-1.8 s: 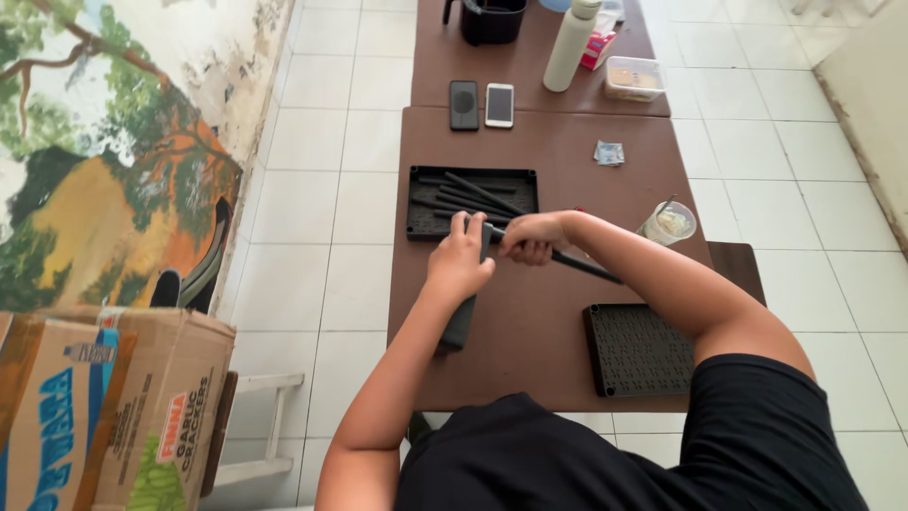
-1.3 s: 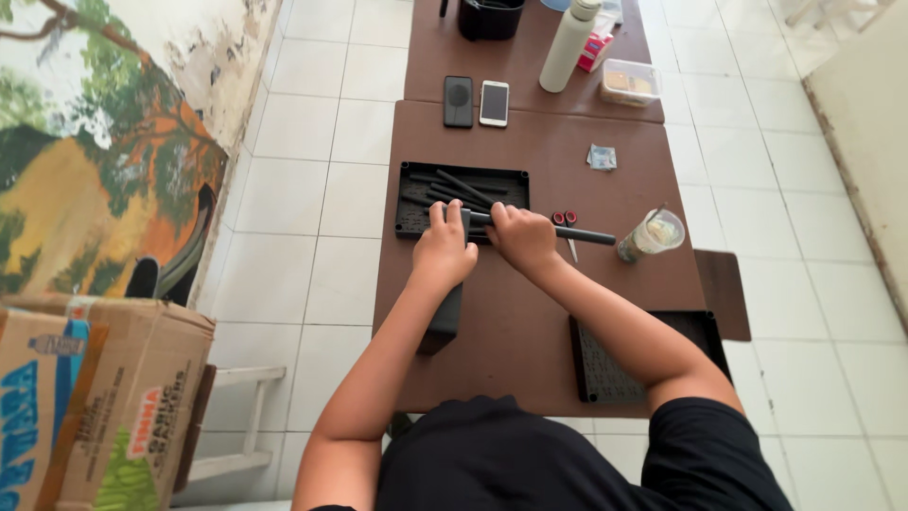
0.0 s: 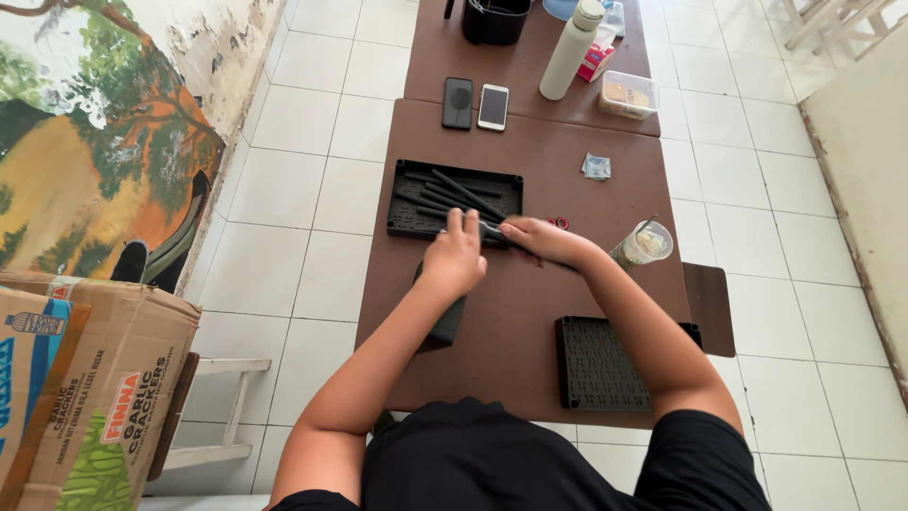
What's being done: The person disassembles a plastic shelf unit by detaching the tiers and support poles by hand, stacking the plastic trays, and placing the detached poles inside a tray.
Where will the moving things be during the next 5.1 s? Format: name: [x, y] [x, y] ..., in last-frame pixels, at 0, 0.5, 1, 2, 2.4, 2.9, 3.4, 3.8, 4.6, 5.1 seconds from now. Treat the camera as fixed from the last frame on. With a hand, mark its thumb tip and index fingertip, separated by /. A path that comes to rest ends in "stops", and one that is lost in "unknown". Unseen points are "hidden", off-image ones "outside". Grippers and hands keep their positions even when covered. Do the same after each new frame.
black plastic pole: [550, 250] [544, 256] [539, 238] [494, 222] [465, 193] hidden hidden hidden hidden hidden
black perforated plastic tray: [447, 305] [441, 301] [431, 298] [363, 293] [379, 322] [427, 293] [437, 300] [404, 291] hidden hidden
black perforated plastic tray: [627, 365] [627, 365] [627, 365] [627, 365] [627, 365] [615, 355] [611, 351] [489, 291] [422, 284] [427, 277]
left hand: [477, 261]/[467, 211] [471, 263]/[463, 212] [458, 251]/[443, 203] [325, 264]/[304, 223] [304, 303]/[292, 265] [357, 288]/[356, 260] [370, 290]/[369, 269] [397, 300]/[375, 275] [363, 311]/[357, 285] [369, 310]/[363, 292]
right hand: [500, 244]/[503, 241] [493, 234]/[499, 232] [480, 235]/[486, 212] [472, 226]/[458, 210] [465, 218]/[459, 185] [636, 386]/[672, 401] [593, 403]/[599, 406] [494, 360]/[510, 352] [519, 314]/[519, 295] [516, 311]/[520, 294]

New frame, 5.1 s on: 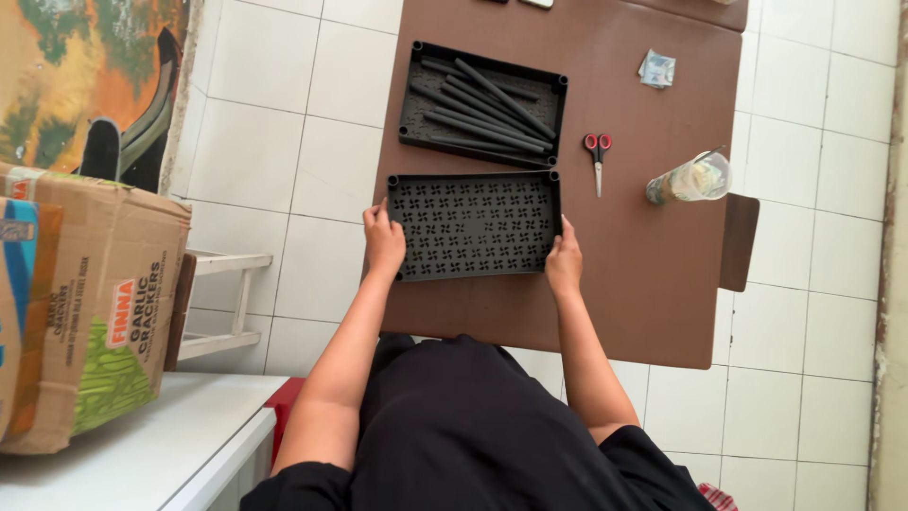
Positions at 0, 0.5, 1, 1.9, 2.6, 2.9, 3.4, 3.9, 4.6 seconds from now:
black perforated plastic tray: [474, 224] [493, 211] [493, 211] [493, 211] hidden hidden hidden hidden hidden
black perforated plastic tray: [482, 105] [484, 95] [489, 83] [502, 152] [488, 195] [487, 203] [491, 199] [483, 203] [459, 196]
bunch of black plastic poles: [485, 111] [485, 101] [491, 88] [502, 162] [493, 204] [491, 210] [497, 209] [487, 209] [463, 190]
left hand: [391, 222]/[384, 199] [385, 223]/[361, 207] [394, 123]/[379, 111] [404, 203]/[390, 187] [404, 233]/[389, 218] [404, 215]/[380, 213] [367, 109]/[386, 115] [402, 132]/[404, 169] [402, 221]/[391, 203]
right hand: [557, 234]/[564, 214] [563, 110]/[569, 121] [565, 92]/[573, 96] [602, 165]/[596, 174] [575, 201]/[574, 196] [583, 211]/[564, 212] [545, 263]/[523, 261] [483, 248]/[468, 246] [500, 206]/[487, 212]

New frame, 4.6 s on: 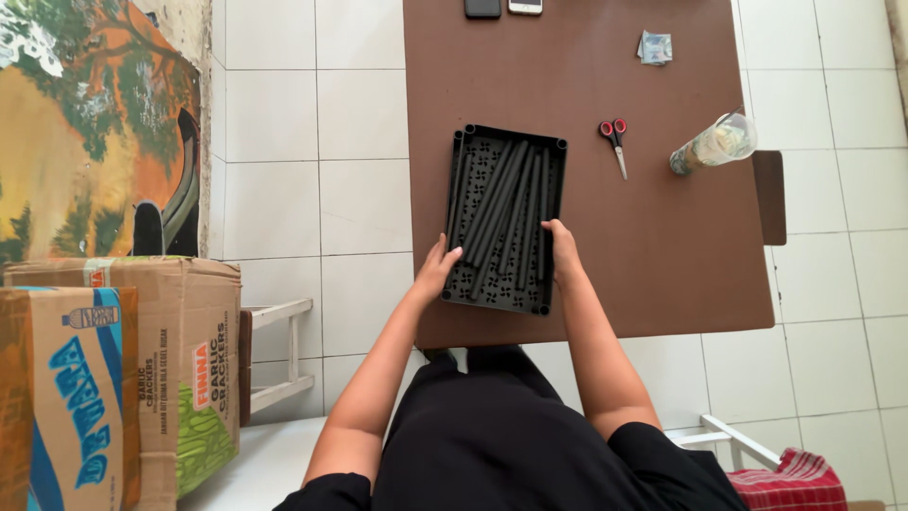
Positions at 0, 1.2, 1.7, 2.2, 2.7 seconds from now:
black perforated plastic tray: [504, 219] [494, 210] [461, 183] [373, 153] [385, 109]
bunch of black plastic poles: [506, 213] [497, 202] [464, 173] [377, 144] [388, 99]
left hand: [457, 251]/[440, 236] [433, 216]/[447, 221] [386, 188]/[419, 188] [283, 145]/[325, 148] [301, 102]/[330, 109]
right hand: [547, 222]/[534, 229] [555, 228]/[532, 230] [521, 212]/[489, 210] [427, 199]/[395, 186] [435, 147]/[405, 138]

